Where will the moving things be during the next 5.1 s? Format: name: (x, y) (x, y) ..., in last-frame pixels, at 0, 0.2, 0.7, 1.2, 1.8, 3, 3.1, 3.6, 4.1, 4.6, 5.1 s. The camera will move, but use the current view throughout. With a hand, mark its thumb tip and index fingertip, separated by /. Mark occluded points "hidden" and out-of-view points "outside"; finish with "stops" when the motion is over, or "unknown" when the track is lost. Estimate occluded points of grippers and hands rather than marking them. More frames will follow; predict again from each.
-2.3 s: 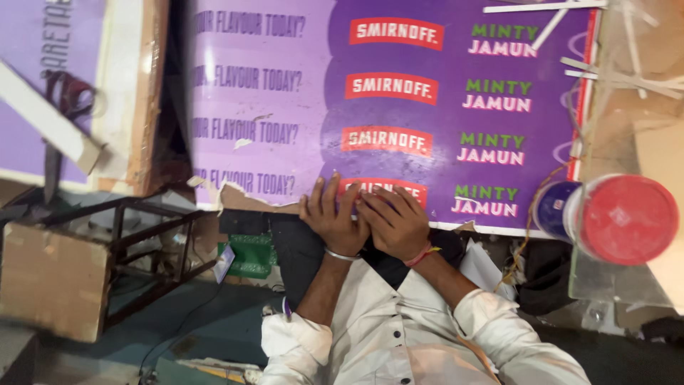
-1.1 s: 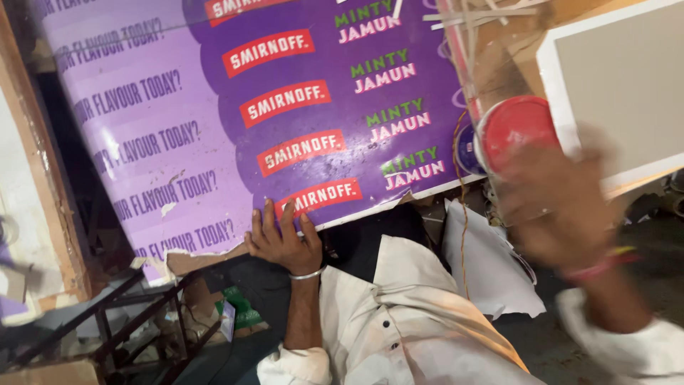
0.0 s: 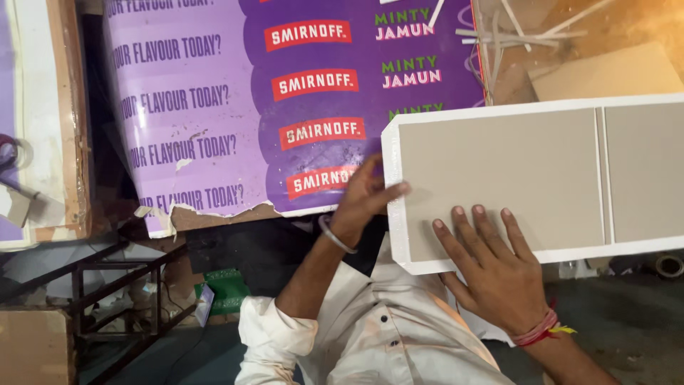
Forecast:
grey two-panel cardboard cover with white paper border: (604, 176) (604, 177) (461, 191) (289, 152) (259, 138) (257, 131) (258, 129) (257, 129) (250, 132) (258, 132) (259, 134)
left hand: (403, 183)/(398, 153) (409, 191)/(407, 172) (262, 243)/(249, 222) (98, 210)/(83, 198) (267, 112)/(241, 71) (321, 125)/(287, 72) (324, 126)/(290, 73) (324, 126)/(287, 73) (311, 127)/(287, 78) (322, 129)/(285, 72) (321, 130)/(284, 75)
right hand: (445, 265)/(437, 218) (435, 279)/(433, 227) (470, 136)/(451, 49) (339, 99)/(316, 52) (329, 98)/(310, 59) (338, 102)/(355, 69) (335, 87)/(359, 38) (353, 86)/(388, 40) (318, 117)/(300, 80) (342, 95)/(371, 50) (345, 97)/(368, 51)

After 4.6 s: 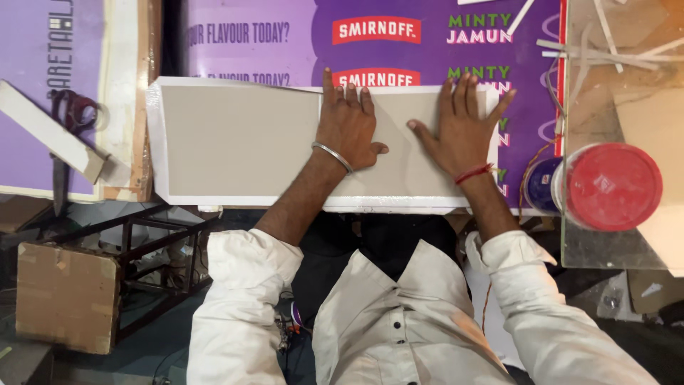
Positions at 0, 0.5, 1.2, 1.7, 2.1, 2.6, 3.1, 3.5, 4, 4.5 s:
left hand: (383, 150)/(360, 86) (382, 151)/(359, 89) (284, 148)/(270, 96) (234, 146)/(231, 87) (213, 150)/(213, 109) (204, 147)/(175, 96) (250, 121)/(220, 81) (240, 115)/(196, 85) (257, 115)/(221, 86) (295, 122)/(271, 92)
right hand: (412, 119)/(454, 78) (414, 121)/(450, 80) (287, 141)/(289, 87) (276, 136)/(277, 90) (275, 135)/(275, 92) (277, 137)/(276, 94) (276, 135)/(276, 93) (277, 134)/(277, 93) (276, 133)/(276, 93) (349, 130)/(363, 87)

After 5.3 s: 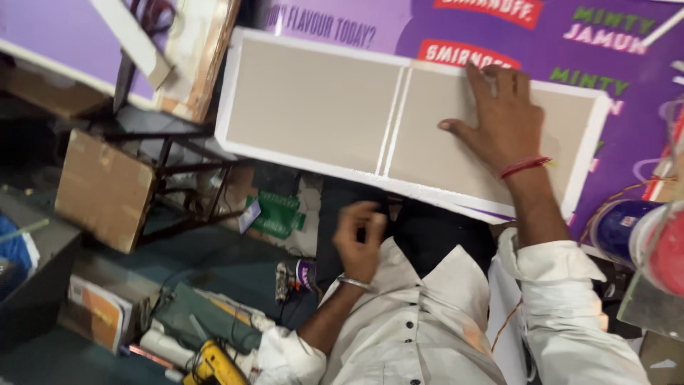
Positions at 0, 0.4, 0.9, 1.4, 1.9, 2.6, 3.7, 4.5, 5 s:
grey two-panel cardboard cover with white paper border: (394, 121) (392, 139) (330, 147) (286, 65) (375, 56) (363, 110) (360, 110) (357, 135) (358, 135)
left hand: (377, 208)/(368, 201) (313, 175)/(302, 174) (180, 203)/(146, 194) outside (463, 27)/(497, 9) (443, 119)/(460, 78) (445, 154)/(447, 88) (334, 134)/(345, 55) (342, 138)/(340, 82)
right hand: (438, 128)/(469, 67) (437, 143)/(456, 84) (409, 127)/(424, 81) (327, 148)/(326, 135) (380, 162)/(374, 151) (467, 124)/(498, 93) (452, 146)/(493, 100) (436, 129)/(444, 84) (337, 126)/(359, 72)

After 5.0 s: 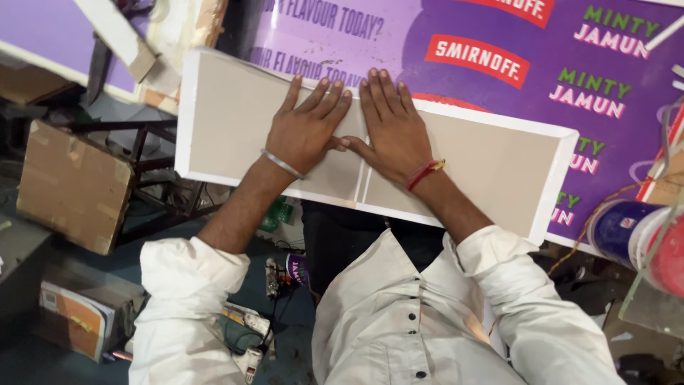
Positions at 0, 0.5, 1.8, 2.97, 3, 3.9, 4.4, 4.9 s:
grey two-panel cardboard cover with white paper border: (367, 148) (367, 153) (373, 157) (376, 165) (378, 164) (380, 159) (376, 161) (350, 179)
left hand: (349, 149)/(349, 93) (302, 140)/(292, 74) (361, 142)/(352, 89) (310, 125)/(263, 82) (309, 124)/(260, 82) (332, 155)/(323, 129) (279, 191)/(277, 188) (332, 252)/(325, 241)
right hand: (345, 139)/(369, 83) (343, 142)/(367, 84) (350, 141)/(369, 91) (427, 170)/(465, 125) (427, 170)/(465, 125) (430, 167)/(471, 125) (426, 169)/(464, 126) (339, 254)/(339, 200)

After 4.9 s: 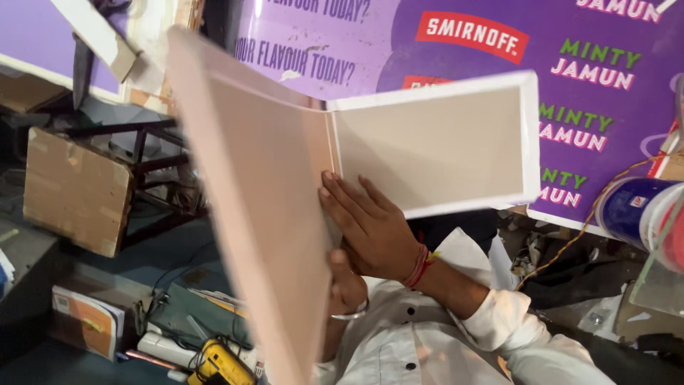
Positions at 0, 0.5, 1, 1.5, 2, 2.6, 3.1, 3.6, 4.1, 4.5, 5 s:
grey two-panel cardboard cover with white paper border: (336, 166) (430, 190) (457, 207) (445, 213) (430, 211) (429, 208) (429, 207) (425, 207) (427, 214) (430, 215) (437, 225)
left hand: (323, 245)/(314, 234) (382, 235)/(372, 220) (397, 259)/(382, 245) (388, 267)/(372, 252) (356, 151)/(356, 143) (418, 83)/(412, 15) (418, 80)/(410, 10) (420, 69)/outside (413, 60)/(414, 27) (423, 76)/(410, 48) (447, 98)/(422, 30)
right hand: (330, 246)/(325, 190) (454, 245)/(448, 227) (508, 229)/(506, 223) (507, 86)/(520, 62) (499, 82)/(511, 59) (500, 82)/(542, 47) (498, 81)/(538, 40) (492, 83)/(537, 32) (489, 76)/(507, 39) (487, 86)/(501, 59) (493, 86)/(500, 71)

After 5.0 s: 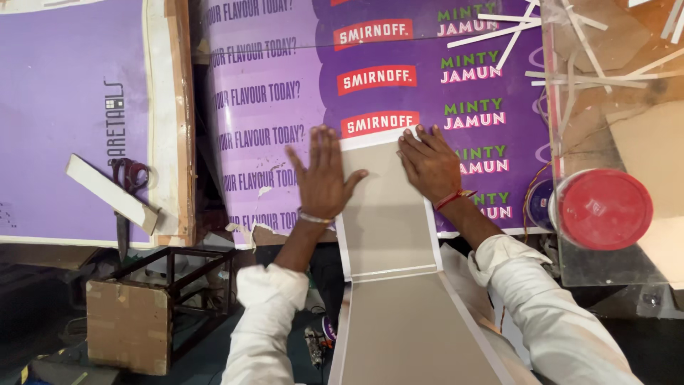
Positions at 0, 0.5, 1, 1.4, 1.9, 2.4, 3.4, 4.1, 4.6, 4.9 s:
grey two-panel cardboard cover with white paper border: (394, 274) (388, 267) (387, 266) (386, 279) (316, 112) (324, 144) outside hidden hidden hidden
left hand: (369, 170)/(331, 129) (349, 164)/(312, 135) (328, 167)/(307, 149) (337, 276)/(343, 278) (236, 233)/(262, 207) (296, 197)/(304, 186) (293, 184)/(294, 181) (324, 190)/(322, 187) (321, 191)/(318, 188) (327, 185)/(324, 185)
right hand: (400, 150)/(400, 138) (394, 146)/(409, 120) (399, 138)/(417, 112) (367, 145)/(369, 124) (481, 75)/(489, 83) (424, 239)/(428, 228) (328, 224)/(321, 210) (351, 221)/(347, 209) (350, 227)/(346, 214) (356, 226)/(352, 214)

